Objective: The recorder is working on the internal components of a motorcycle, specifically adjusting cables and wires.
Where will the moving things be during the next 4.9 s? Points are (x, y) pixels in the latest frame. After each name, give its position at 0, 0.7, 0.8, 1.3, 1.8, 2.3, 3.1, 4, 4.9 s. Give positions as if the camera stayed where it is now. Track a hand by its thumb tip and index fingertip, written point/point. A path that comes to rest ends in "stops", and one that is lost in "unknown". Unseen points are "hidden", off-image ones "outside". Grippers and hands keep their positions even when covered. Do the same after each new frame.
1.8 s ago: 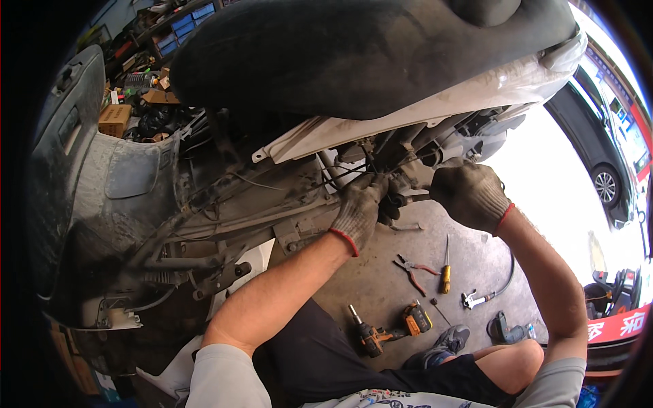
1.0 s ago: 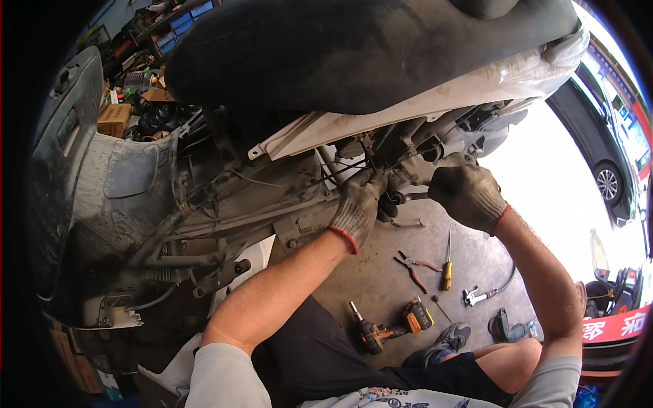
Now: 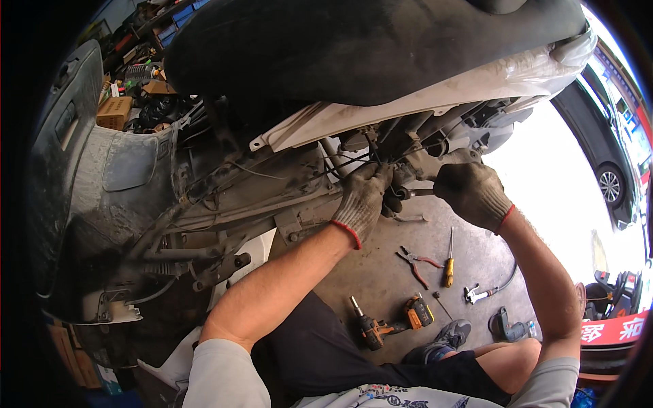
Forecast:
metal ring wrench: (424, 192) (408, 204) (406, 204) (403, 205) (400, 207) (384, 205) (399, 207) (394, 209) (377, 217)
left hand: (389, 163)/(401, 178) (370, 179)/(381, 195) (368, 180)/(379, 195) (367, 180)/(376, 197) (364, 178)/(374, 196) (360, 178)/(371, 194) (365, 178)/(374, 195) (366, 183)/(371, 200) (366, 183)/(366, 201)
right hand: (438, 188)/(446, 186) (425, 202)/(433, 200) (422, 202)/(430, 201) (419, 204)/(426, 202) (424, 207)/(426, 204) (406, 203)/(402, 197) (417, 205)/(418, 204) (410, 206)/(412, 207) (386, 214)/(382, 224)

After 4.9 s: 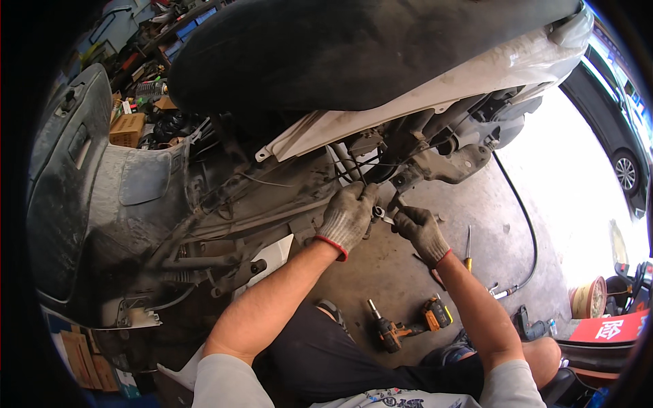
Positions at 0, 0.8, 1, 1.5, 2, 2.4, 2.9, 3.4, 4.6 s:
metal ring wrench: (389, 219) (409, 210) (409, 211) (411, 207) (407, 208) (404, 210) (403, 211) (403, 210) (440, 199)
left hand: (374, 186)/(376, 204) (378, 186)/(386, 202) (377, 186)/(386, 202) (378, 183)/(386, 200) (374, 184)/(383, 202) (374, 184)/(382, 201) (374, 183)/(383, 199) (374, 184)/(383, 198) (410, 177)/(405, 187)
right hand: (397, 215)/(394, 226) (427, 210)/(432, 212) (424, 211)/(430, 210) (430, 205)/(435, 206) (421, 204)/(426, 205) (414, 207)/(418, 205) (417, 208)/(419, 208) (418, 208)/(420, 208) (462, 202)/(459, 197)

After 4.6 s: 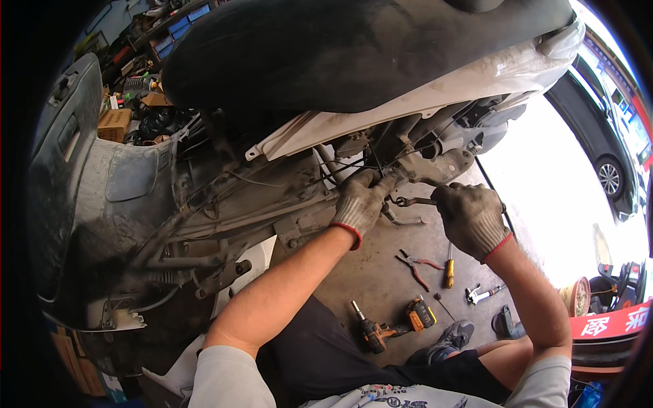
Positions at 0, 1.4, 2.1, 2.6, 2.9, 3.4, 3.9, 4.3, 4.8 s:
left hand: (396, 179)/(390, 189) (384, 167)/(386, 171) (383, 163)/(388, 162) (382, 161)/(387, 163) (385, 163)/(388, 165) (401, 190)/(400, 195) (398, 192)/(397, 193) stops
right hand: (446, 204)/(443, 199) (445, 201)/(442, 196) (448, 196)/(445, 193) (439, 200)/(442, 199) (438, 196)/(443, 196) (435, 194)/(439, 192) (438, 199)/(440, 197) (444, 196)/(457, 195) (440, 194)/(453, 197)

